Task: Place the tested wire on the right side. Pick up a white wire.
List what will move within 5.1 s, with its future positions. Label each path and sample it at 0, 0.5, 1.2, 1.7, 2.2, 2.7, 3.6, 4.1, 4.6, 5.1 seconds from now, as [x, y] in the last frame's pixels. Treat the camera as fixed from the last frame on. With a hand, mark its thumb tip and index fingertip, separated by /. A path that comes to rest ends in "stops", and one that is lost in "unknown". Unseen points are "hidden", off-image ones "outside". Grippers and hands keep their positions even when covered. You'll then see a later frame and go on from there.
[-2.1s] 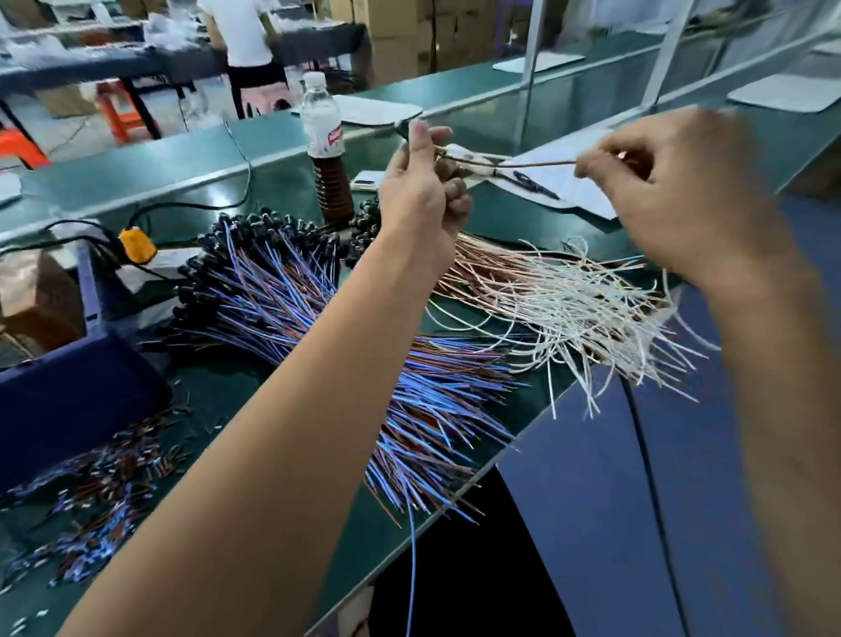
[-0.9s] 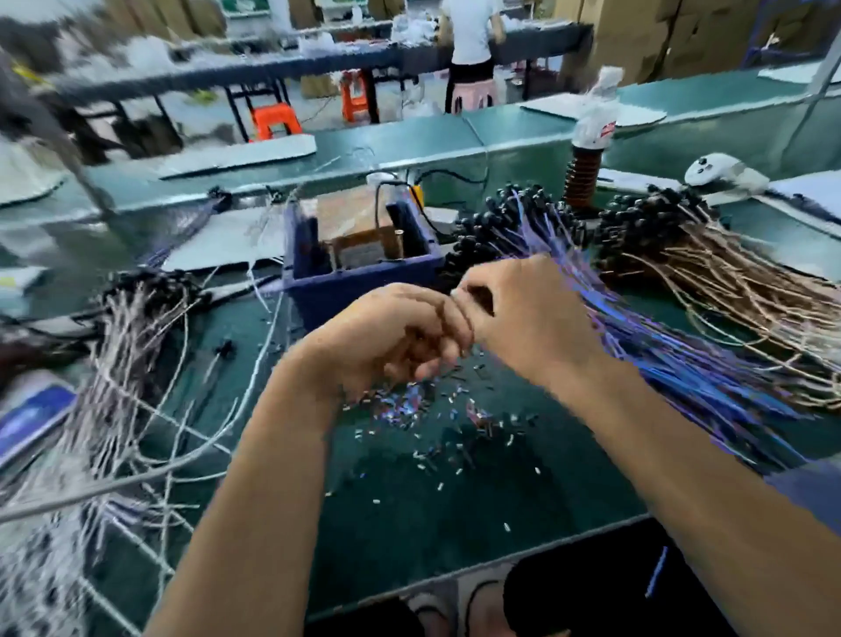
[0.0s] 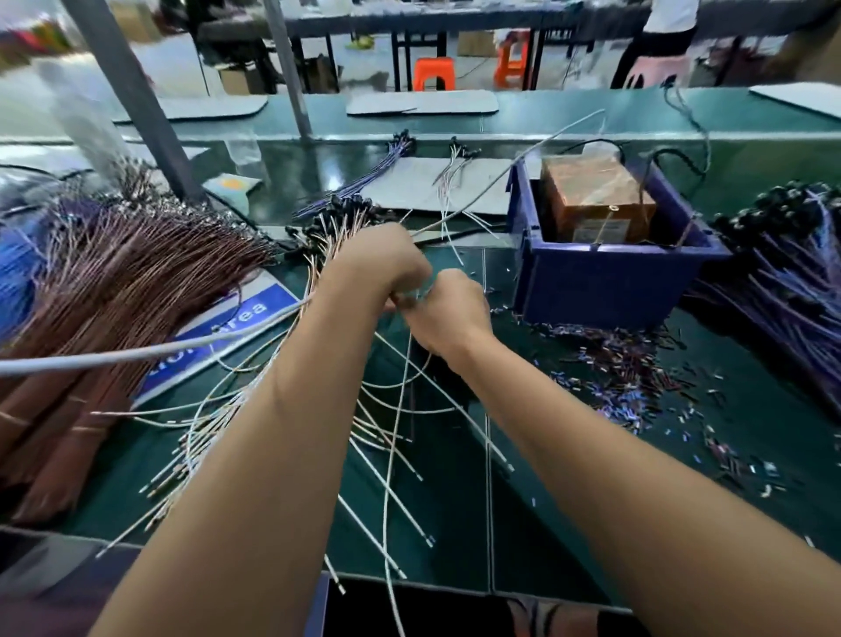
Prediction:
white and brown wire with black lamp: [403, 381] [438, 344] [590, 277] [617, 273] [659, 333] [654, 335] [648, 337] [655, 308] [651, 296] [667, 316]
left hand: [403, 280]/[406, 294] [424, 188]/[438, 207] [556, 154]/[584, 204] [539, 171]/[577, 204] [652, 347]/[650, 330] [649, 338]/[655, 337] [635, 339]/[627, 343] [629, 314]/[629, 320] [628, 308]/[626, 312] [654, 313]/[657, 324]
right hand: [408, 303]/[424, 317] [432, 238]/[419, 259] [675, 259]/[659, 278] [684, 299]/[672, 321] [690, 316]/[687, 318] [678, 339]/[668, 329] [672, 326]/[672, 332] [761, 290]/[720, 346] outside/[816, 290] [678, 309]/[695, 379]

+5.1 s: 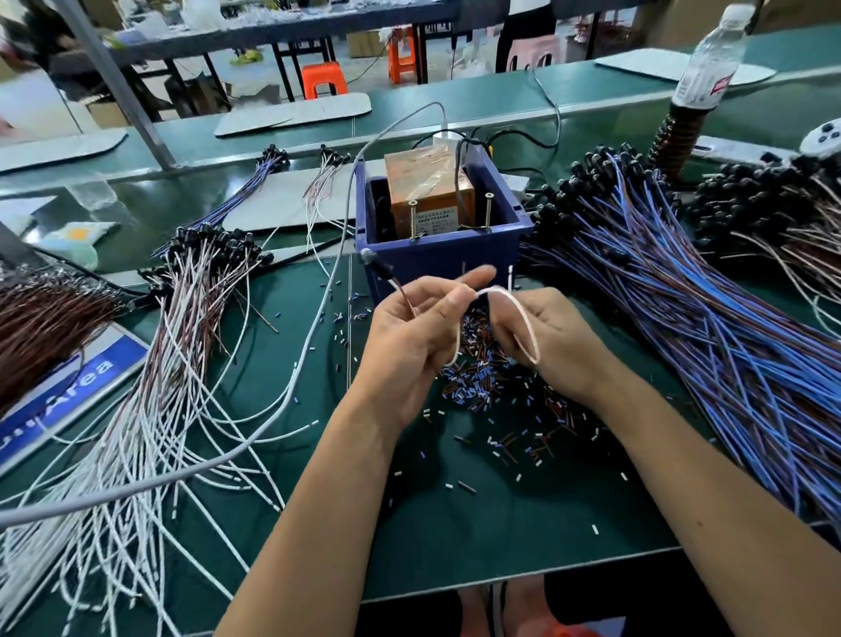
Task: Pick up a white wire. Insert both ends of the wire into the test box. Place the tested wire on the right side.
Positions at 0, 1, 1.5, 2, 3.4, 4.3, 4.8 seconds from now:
white and brown wire with black lamp: [478, 296] [495, 330] [495, 347] [490, 349] [441, 258] [446, 257] [619, 184]
left hand: [465, 296]/[465, 307] [487, 325]/[500, 330] [490, 340]/[496, 351] [490, 337]/[498, 351] [402, 245]/[405, 262] [415, 242]/[419, 261] [601, 134]/[594, 156]
right hand: [491, 287]/[516, 348] [496, 288]/[493, 307] [490, 322]/[490, 335] [529, 264]/[526, 280] [503, 223]/[494, 222] [505, 223]/[494, 224] [699, 202]/[682, 213]

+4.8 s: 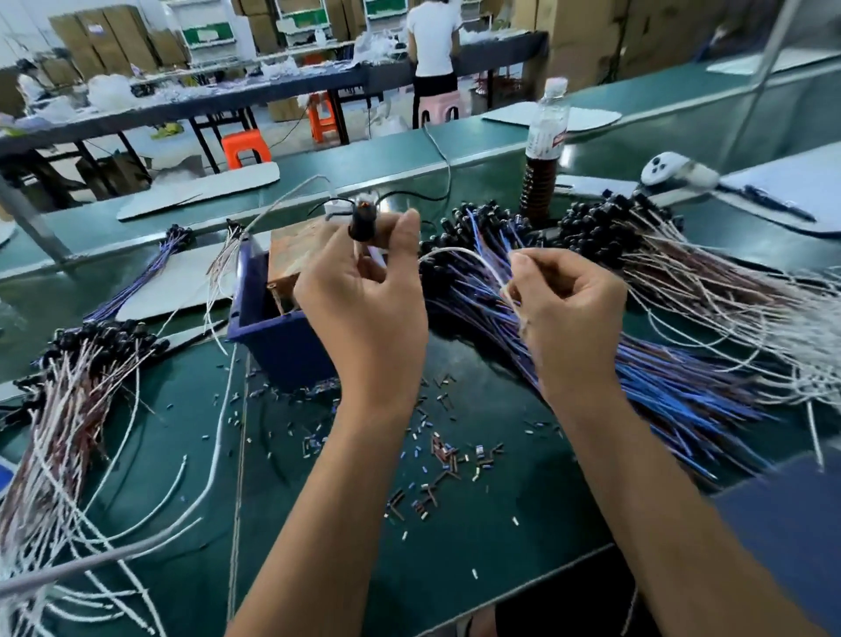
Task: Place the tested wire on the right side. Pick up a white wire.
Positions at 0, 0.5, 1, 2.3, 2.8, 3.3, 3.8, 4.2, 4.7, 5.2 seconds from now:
white and brown wire with black lamp: [442, 251] [669, 189] [813, 142] [675, 244] hidden hidden hidden hidden hidden hidden
white and brown wire with black lamp: hidden hidden hidden hidden hidden hidden hidden hidden [130, 326] [252, 298]
left hand: [406, 217]/[407, 234] [660, 157]/[740, 200] [704, 106]/[795, 126] [655, 251]/[656, 269] [387, 444]/[368, 469] [126, 412]/[118, 419] [139, 381]/[134, 359] [139, 381]/[135, 375] [100, 204]/[82, 206] [125, 218]/[185, 244]
right hand: [516, 255]/[505, 266] outside outside [628, 289]/[706, 232] [398, 287]/[404, 308] [153, 436]/[155, 456] [160, 405]/[147, 426] [149, 405]/[145, 419] [123, 304]/[97, 335] [321, 267]/[338, 279]

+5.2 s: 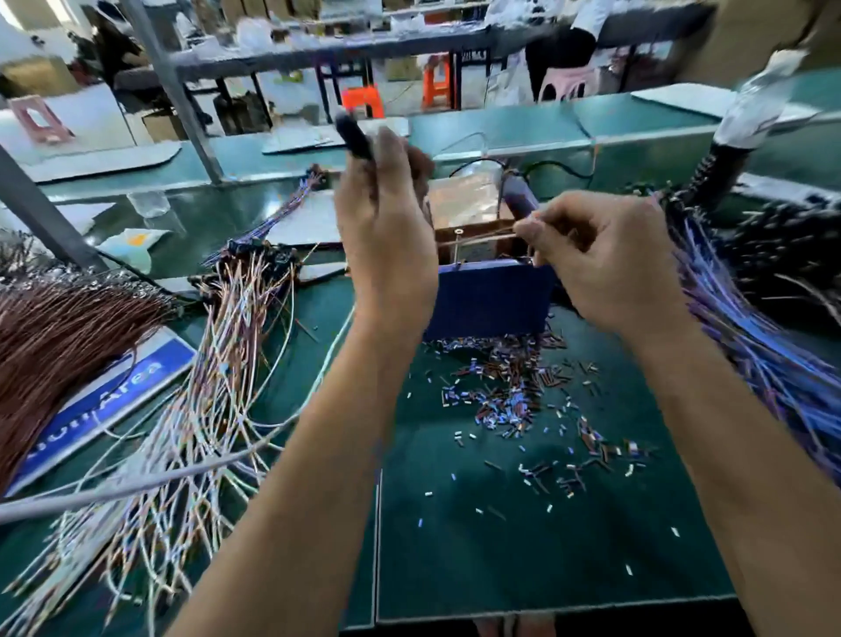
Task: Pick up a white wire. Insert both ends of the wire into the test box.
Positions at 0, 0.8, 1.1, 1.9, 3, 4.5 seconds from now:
white and brown wire with black lamp: [449, 240] [525, 336] [504, 317] [498, 405] [465, 449] [482, 401]
left hand: [369, 138]/[414, 173] [486, 345]/[499, 337] [467, 322]/[477, 329] [465, 294]/[487, 305] [497, 317]/[518, 341] [419, 278]/[430, 276]
right hand: [519, 222]/[525, 238] [518, 314]/[520, 319] [563, 287]/[567, 298] [592, 267]/[582, 310] [527, 297]/[518, 313] [558, 257]/[549, 240]

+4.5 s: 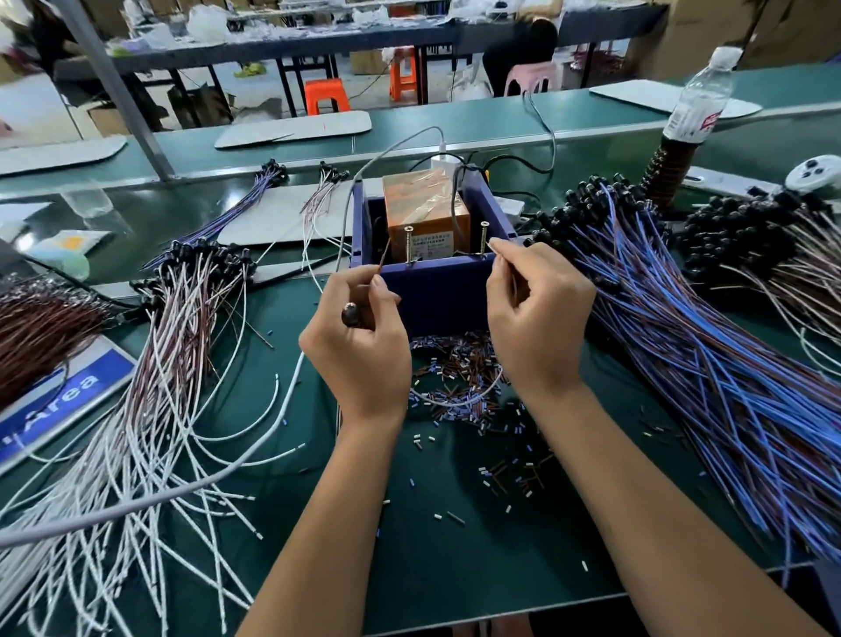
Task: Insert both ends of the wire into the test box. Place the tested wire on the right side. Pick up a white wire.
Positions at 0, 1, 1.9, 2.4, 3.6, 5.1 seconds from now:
white and brown wire with black lamp: [439, 403] [511, 402] outside outside hidden hidden
left hand: [369, 278]/[381, 276] [443, 264]/[452, 259] outside outside/[808, 286] [401, 307]/[390, 348] [255, 180]/[276, 176]
right hand: [511, 253]/[502, 236] [588, 234]/[572, 220] outside outside [406, 345]/[411, 346] [281, 258]/[277, 269]

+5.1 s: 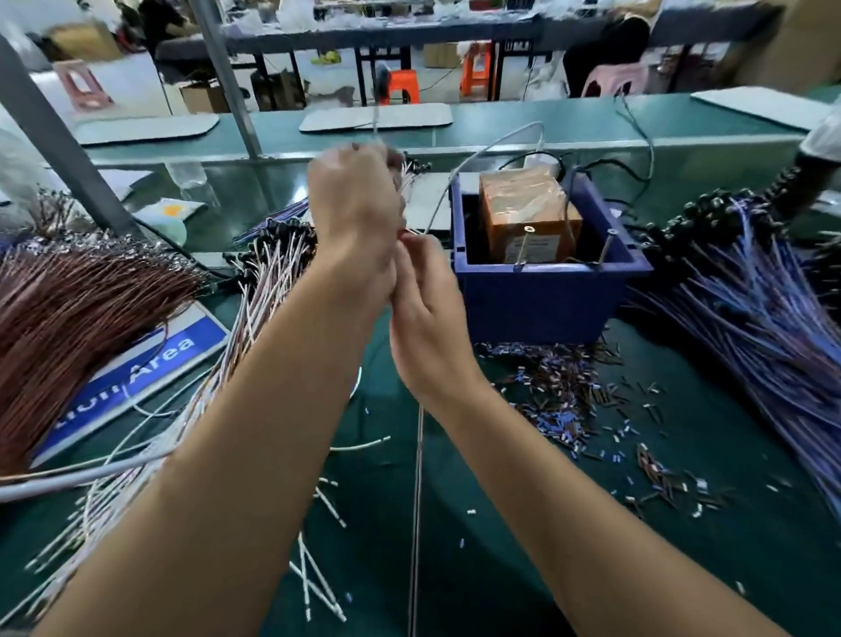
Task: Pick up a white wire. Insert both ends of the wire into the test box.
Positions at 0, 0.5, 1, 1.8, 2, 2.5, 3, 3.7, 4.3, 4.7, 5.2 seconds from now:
white and brown wire with black lamp: [402, 230] [524, 226] [579, 332] [572, 337] [558, 321] [579, 324] [513, 484] [504, 518] [530, 458] [525, 426] [533, 429]
left hand: [378, 165]/[401, 163] [429, 104]/[481, 130] [553, 340]/[561, 323] [551, 337]/[544, 359] [531, 326]/[532, 348] [547, 336]/[554, 347] [538, 318]/[567, 329] [570, 350]/[587, 370] [540, 302]/[552, 307] [473, 269]/[484, 273] [495, 282]/[509, 270]
right hand: [395, 247]/[385, 258] [622, 229]/[624, 240] [574, 327]/[582, 325] [603, 312]/[602, 317] [609, 315]/[617, 329] [729, 277]/[698, 279] [572, 352]/[556, 377] [625, 311]/[608, 319] [570, 334]/[570, 347] [628, 311]/[629, 278] [634, 307]/[635, 269]

